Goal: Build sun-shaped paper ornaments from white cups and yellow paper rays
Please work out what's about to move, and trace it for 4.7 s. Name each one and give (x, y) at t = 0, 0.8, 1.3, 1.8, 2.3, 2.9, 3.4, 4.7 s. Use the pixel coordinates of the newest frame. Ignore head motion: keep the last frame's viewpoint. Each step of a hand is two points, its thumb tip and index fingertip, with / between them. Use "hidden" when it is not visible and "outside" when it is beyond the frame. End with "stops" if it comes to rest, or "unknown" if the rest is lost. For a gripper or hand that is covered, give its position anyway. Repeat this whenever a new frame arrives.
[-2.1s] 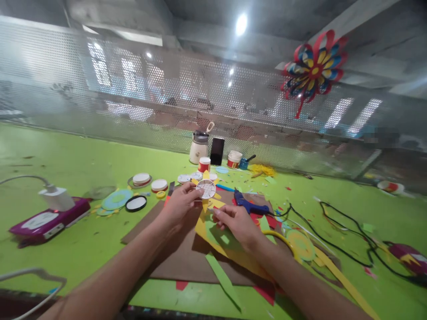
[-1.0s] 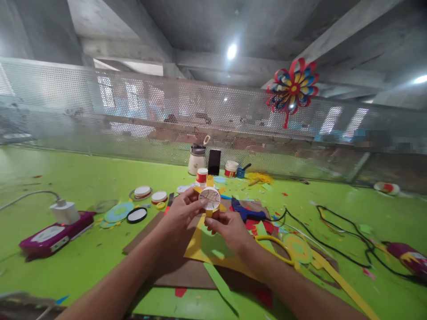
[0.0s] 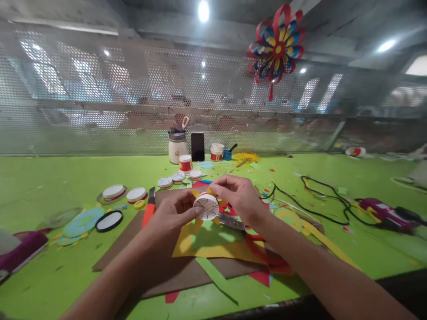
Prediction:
white cup ornament with yellow rays: (206, 207) (203, 194) (201, 195) (202, 196) (204, 212) (201, 201) stops
left hand: (206, 209)/(203, 205) (204, 205)/(200, 190) (201, 208)/(202, 190) (199, 211)/(205, 187) (193, 206)/(205, 191) (190, 206)/(198, 183) (193, 204)/(196, 181) (190, 203)/(195, 183)
right hand: (211, 187)/(211, 191) (207, 205)/(209, 185) (217, 202)/(204, 198) (217, 199)/(202, 200) (216, 206)/(205, 200) (200, 219)/(209, 187) (201, 215)/(206, 186) (201, 218)/(205, 188)

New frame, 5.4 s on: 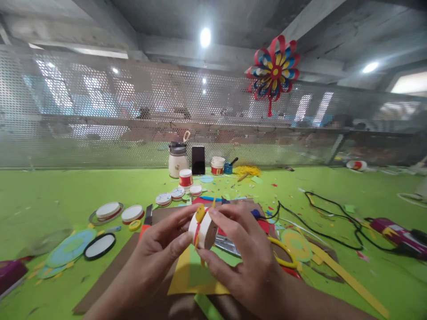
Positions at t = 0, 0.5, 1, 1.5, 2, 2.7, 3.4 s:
white cup ornament with yellow rays: (203, 229) (202, 231) (206, 246) (208, 248) (203, 238) (188, 207) (199, 203)
left hand: (193, 231)/(200, 208) (188, 233)/(191, 211) (199, 235)/(206, 223) unknown
right hand: (207, 252)/(210, 215) (202, 259)/(215, 215) (215, 220)/(214, 225) (215, 213)/(216, 223) (224, 203)/(219, 211) (210, 215)/(202, 224) (207, 221)/(202, 223)

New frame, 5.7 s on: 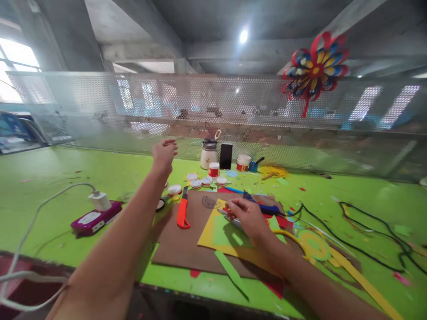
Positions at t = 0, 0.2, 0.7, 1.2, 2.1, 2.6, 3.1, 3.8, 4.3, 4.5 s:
left hand: (177, 142)/(175, 139) (201, 172)/(207, 169) (223, 209)/(231, 208) (217, 207)/(222, 207) (220, 216)/(221, 217) (220, 217)/(222, 219) (220, 214)/(221, 217) (225, 211)/(220, 216) (224, 214)/(221, 219) (224, 214)/(222, 219)
right hand: (226, 202)/(226, 208) (234, 195)/(233, 201) (261, 196)/(259, 200) (265, 198)/(261, 201) (253, 207)/(252, 216) (254, 209)/(253, 218) (256, 205)/(253, 211) (258, 199)/(256, 206) (230, 188)/(230, 190) (211, 181)/(209, 178)

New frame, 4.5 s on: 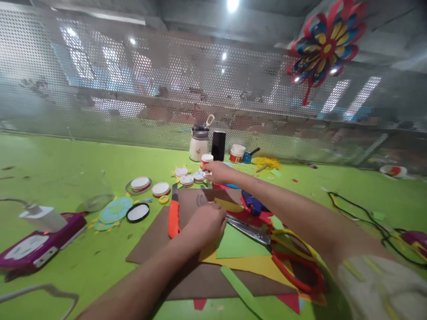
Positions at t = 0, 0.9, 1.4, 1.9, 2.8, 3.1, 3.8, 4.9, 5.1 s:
white cup ornament with green tabs: (187, 180) (187, 180) (187, 180) (186, 179) (187, 181) (189, 186) (210, 189) (238, 199) (240, 204)
left hand: (225, 218)/(222, 223) (227, 224)/(225, 225) (228, 223)/(224, 224) (227, 224)/(224, 224) (230, 226)/(227, 229) (175, 167)/(180, 172) (213, 190)/(213, 183) (239, 204)/(241, 196) (240, 207)/(242, 198)
right hand: (205, 177)/(203, 173) (188, 181)/(186, 166) (197, 171)/(195, 167) (186, 186)/(182, 172) (188, 189)/(180, 171) (192, 194)/(179, 177) (216, 195)/(210, 176) (245, 204)/(240, 197) (247, 201)/(241, 193)

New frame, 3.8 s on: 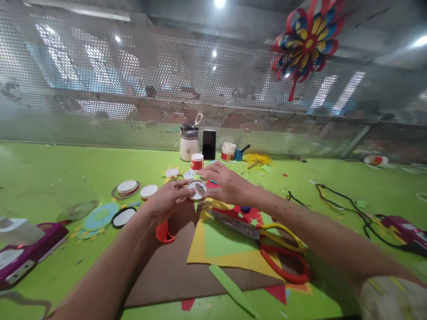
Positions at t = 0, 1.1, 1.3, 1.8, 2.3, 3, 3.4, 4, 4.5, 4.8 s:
white cup ornament with green tabs: (196, 189) (222, 199) (223, 204) (191, 193) (185, 199) (180, 197) stops
light green paper strip: (231, 288) (231, 288) (231, 288) (231, 288) outside (245, 271) (244, 245) (231, 207) (230, 216) (228, 214)
left hand: (200, 190)/(201, 184) (225, 203)/(228, 195) (226, 206)/(229, 197) (192, 191)/(190, 192) (188, 191)/(181, 196) (208, 186)/(203, 183) (248, 237)/(243, 234) (240, 215)/(235, 218) (235, 211)/(228, 216) (233, 206)/(226, 212)
right hand: (203, 195)/(197, 176) (232, 203)/(226, 196) (233, 200)/(228, 192) (236, 215)/(233, 216) outside (252, 271)/(252, 279) (246, 236)/(251, 244) (238, 217)/(240, 221) (232, 224)/(234, 234) (232, 226)/(236, 237)

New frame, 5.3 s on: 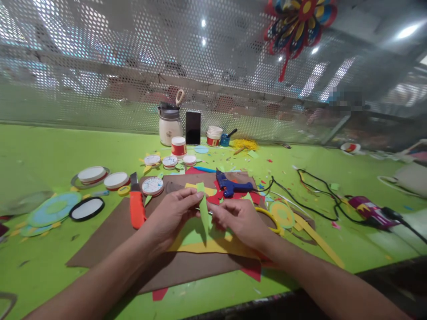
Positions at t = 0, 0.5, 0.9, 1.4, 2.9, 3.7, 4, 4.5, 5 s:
light green paper strip: (203, 209) (219, 199) (208, 190) (195, 188) (185, 182) (192, 188) (193, 189) (196, 191) (195, 192)
scissors with red and yellow handles: (250, 219) (250, 219) (250, 219) (240, 221) (251, 229) (244, 227) stops
left hand: (209, 195)/(208, 203) (216, 205)/(215, 210) (209, 191)/(210, 196) (195, 188)/(194, 193) (186, 183)/(182, 187) (197, 190)/(196, 187) (196, 189)/(195, 187) (198, 191)/(197, 190) (195, 189)/(198, 190)
right hand: (211, 208)/(216, 225) (225, 193)/(229, 199) (225, 190)/(224, 198) (267, 238)/(246, 219) (259, 235)/(256, 241) unknown

